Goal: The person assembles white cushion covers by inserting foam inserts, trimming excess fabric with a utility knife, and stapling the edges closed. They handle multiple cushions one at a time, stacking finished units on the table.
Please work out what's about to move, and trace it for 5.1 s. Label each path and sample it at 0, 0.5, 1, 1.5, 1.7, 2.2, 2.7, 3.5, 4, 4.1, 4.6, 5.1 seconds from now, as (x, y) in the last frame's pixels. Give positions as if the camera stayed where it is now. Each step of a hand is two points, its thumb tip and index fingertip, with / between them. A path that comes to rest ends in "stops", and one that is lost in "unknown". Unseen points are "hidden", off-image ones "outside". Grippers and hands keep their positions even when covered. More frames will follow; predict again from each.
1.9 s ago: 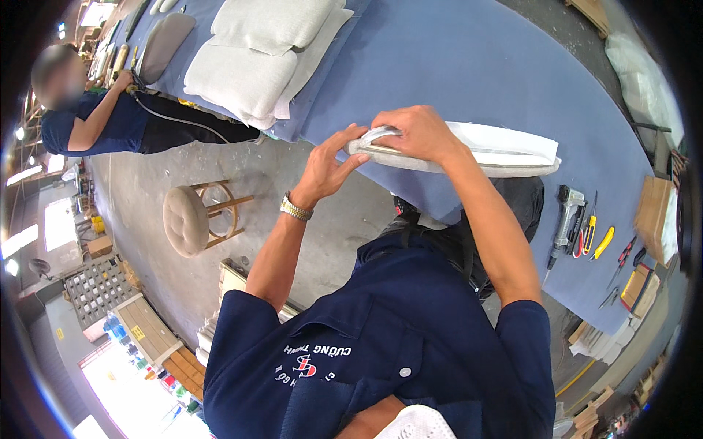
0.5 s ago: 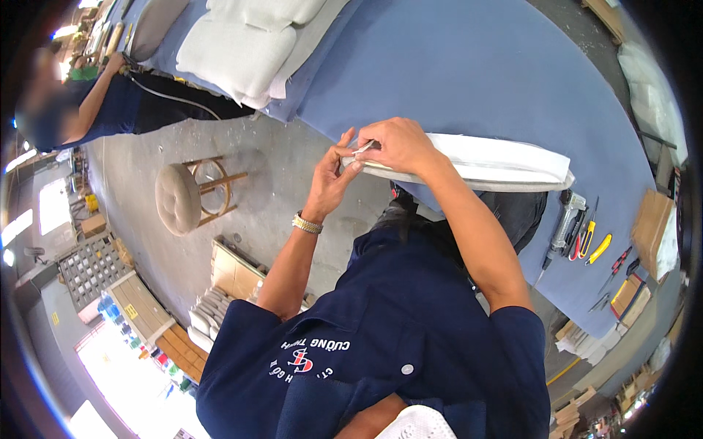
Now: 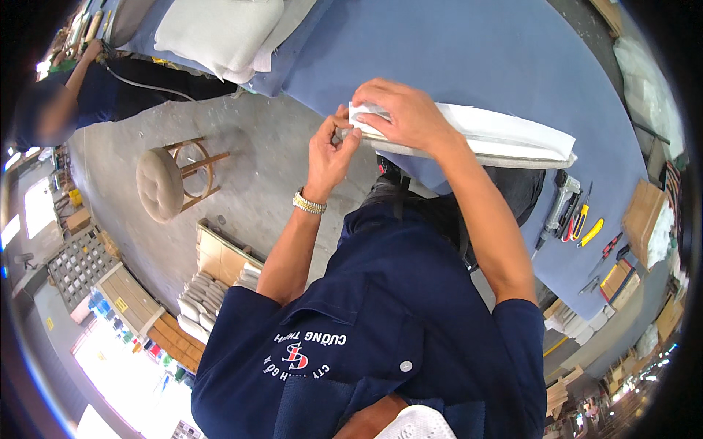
light grey upholstered cushion: (467, 137) (470, 138) (470, 137) (471, 138) (474, 137) (467, 141) (461, 145) (452, 155) (453, 156) (455, 156) (460, 162) (526, 125)
left hand: (357, 133)/(351, 130) (356, 128)/(350, 125) (360, 123)/(350, 124) (358, 127)/(349, 127) (358, 128)/(349, 128) (351, 133)/(344, 129) (350, 139)/(344, 113) (385, 207)/(412, 187) (384, 197)/(413, 186) (386, 205)/(407, 189) (369, 137)/(360, 135) (469, 10)/outside
right hand: (362, 122)/(357, 105) (375, 123)/(376, 116) (370, 124)/(370, 111) (375, 151)/(368, 121) (368, 137)/(367, 118) (363, 127)/(358, 121) (360, 132)/(360, 128) (538, 150)/(550, 137) (539, 133)/(551, 124) (540, 132)/(551, 124) (541, 146)/(559, 135) (496, 234)/(566, 203)

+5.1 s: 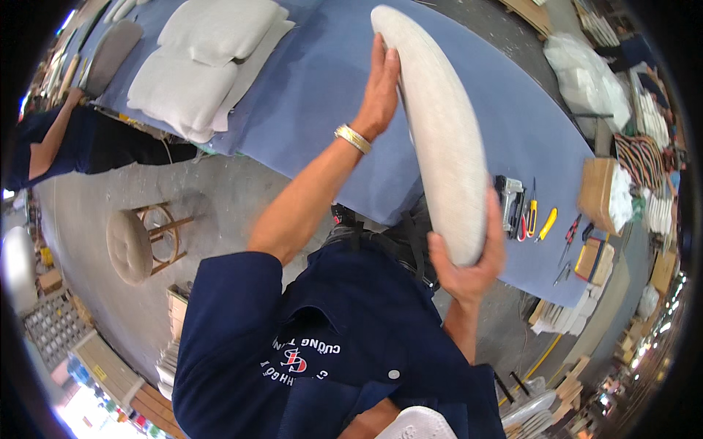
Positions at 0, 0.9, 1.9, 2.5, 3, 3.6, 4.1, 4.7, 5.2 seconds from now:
light grey upholstered cushion: (443, 137) (411, 130) (388, 146) (368, 138) (430, 93) (494, 112) (464, 109) (471, 112) (472, 107)
left hand: (386, 54)/(376, 40) (396, 156)/(383, 133) (388, 150)/(368, 120) (345, 122)/(328, 124) (381, 126)/(373, 104) (497, 100)/(484, 48) (497, 94)/(466, 69) (484, 120)/(484, 60) (489, 105)/(495, 47)
right hand: (435, 235)/(489, 187) (406, 99)/(421, 80) (422, 136)/(429, 134) (407, 133)/(413, 130) (482, 101)/(484, 95) (571, 110)/(525, 81) (509, 71)/(490, 74) (502, 124)/(478, 87) (498, 116)/(487, 65)

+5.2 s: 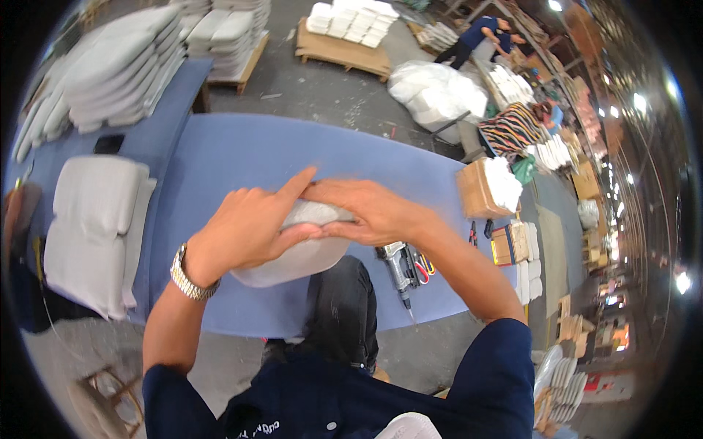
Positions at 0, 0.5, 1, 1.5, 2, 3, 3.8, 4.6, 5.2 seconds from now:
light grey upholstered cushion: (299, 244) (309, 242) (303, 235) (313, 294) (266, 248) (95, 240) (62, 205) (56, 230) (60, 217)
left hand: (311, 234)/(303, 170) (307, 238)/(305, 166) (309, 226)/(309, 164) (259, 293)/(287, 294) (239, 286)/(246, 261) (100, 252)/(111, 241) (71, 219)/(77, 218) (62, 233)/(67, 232) (64, 230)/(68, 229)
right hand: (322, 240)/(300, 195) (318, 194)/(301, 200) (324, 209)/(308, 177) (380, 303)/(337, 259) (420, 249)/(398, 223) (356, 275)/(351, 273) (363, 269)/(360, 270) (370, 268)/(367, 270) (363, 274)/(360, 276)

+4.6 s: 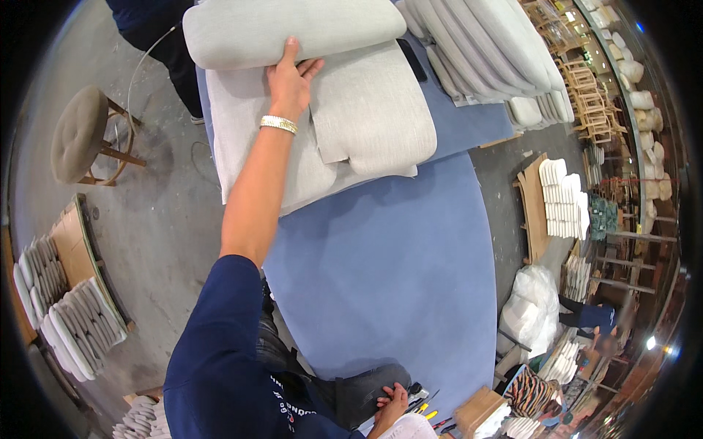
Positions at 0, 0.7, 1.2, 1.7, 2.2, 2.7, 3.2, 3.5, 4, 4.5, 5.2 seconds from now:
light grey upholstered cushion: (294, 27) (312, 27) (323, 26) stops
light grey cushion with loose cover flaps: (507, 38) (507, 38) (507, 38) (507, 38) (507, 38) (507, 38) (507, 38) (507, 38) (503, 33) (584, 83) (484, 361)
silver pneumatic staple gun: (416, 395) (416, 395) (416, 395) (414, 394) (399, 398) (427, 405) stops
left hand: (293, 40)/(289, 42) (295, 38)/(291, 40) (430, 412)/(431, 414) outside outside (282, 267)/(278, 251) (248, 206)/(239, 213) (251, 221)/(241, 225) (265, 235)/(256, 243) (270, 224)/(259, 231) (258, 184)/(240, 191)
right hand: (401, 388)/(397, 385) (396, 388)/(391, 385) (388, 384)/(383, 378) (387, 393)/(402, 395) (374, 395)/(390, 396) (421, 390)/(427, 392) (408, 359)/(409, 356) (466, 269)/(469, 264) (522, 89)/(522, 59) (615, 129)/(622, 120) (540, 328)/(533, 322)

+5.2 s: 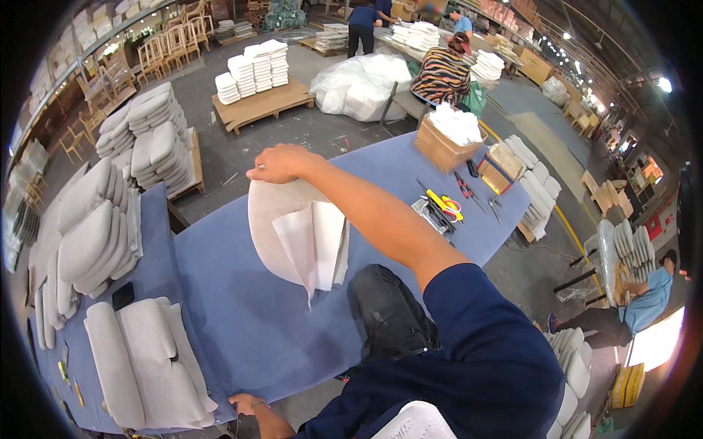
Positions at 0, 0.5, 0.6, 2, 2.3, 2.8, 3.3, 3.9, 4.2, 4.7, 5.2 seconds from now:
light grey cushion with loose cover flaps: (294, 230) (344, 269) (350, 268) (297, 252) (299, 252) (285, 278) (288, 297) (289, 312) (291, 310) (297, 306) (312, 295)
left hand: (226, 399)/(239, 409) (278, 272)/(260, 254) (300, 243)/(293, 221) outside/(479, 436) (373, 413)/(372, 395) (266, 251)/(268, 241) (240, 320)/(244, 311) (283, 327)/(278, 318) (283, 325)/(279, 318) (293, 308)/(289, 308) (313, 280)/(304, 286)
right hand: (248, 179)/(260, 173) (299, 251)/(290, 234) (316, 232)/(299, 222) (278, 153)/(274, 178) (281, 159)/(279, 183) (301, 217)/(290, 219) (309, 292)/(306, 314) (321, 289)/(321, 308) (331, 278)/(329, 290) (316, 289)/(321, 303) (317, 257)/(328, 273)

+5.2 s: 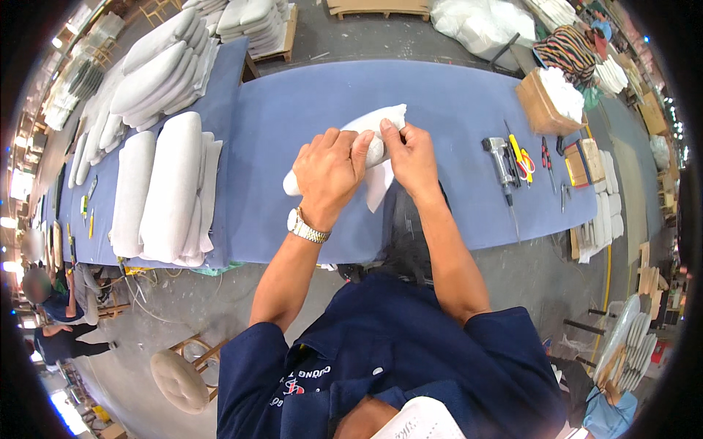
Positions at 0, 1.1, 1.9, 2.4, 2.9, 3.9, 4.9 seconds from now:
light grey cushion with loose cover flaps: (357, 148) (345, 98) (368, 106) (390, 136) (405, 152) (365, 105) (379, 95)
left hand: (366, 134)/(354, 141) (336, 75)/(324, 72) (379, 109)/(348, 83) (413, 176)/(387, 131) (437, 196)/(419, 154) (383, 41)/(366, 52) (416, 38)/(397, 48)
right hand: (380, 118)/(384, 142) (344, 48)/(349, 76) (396, 69)/(398, 95) (442, 117)/(429, 138) (457, 141)/(443, 156) (378, 32)/(381, 56) (420, 38)/(420, 59)

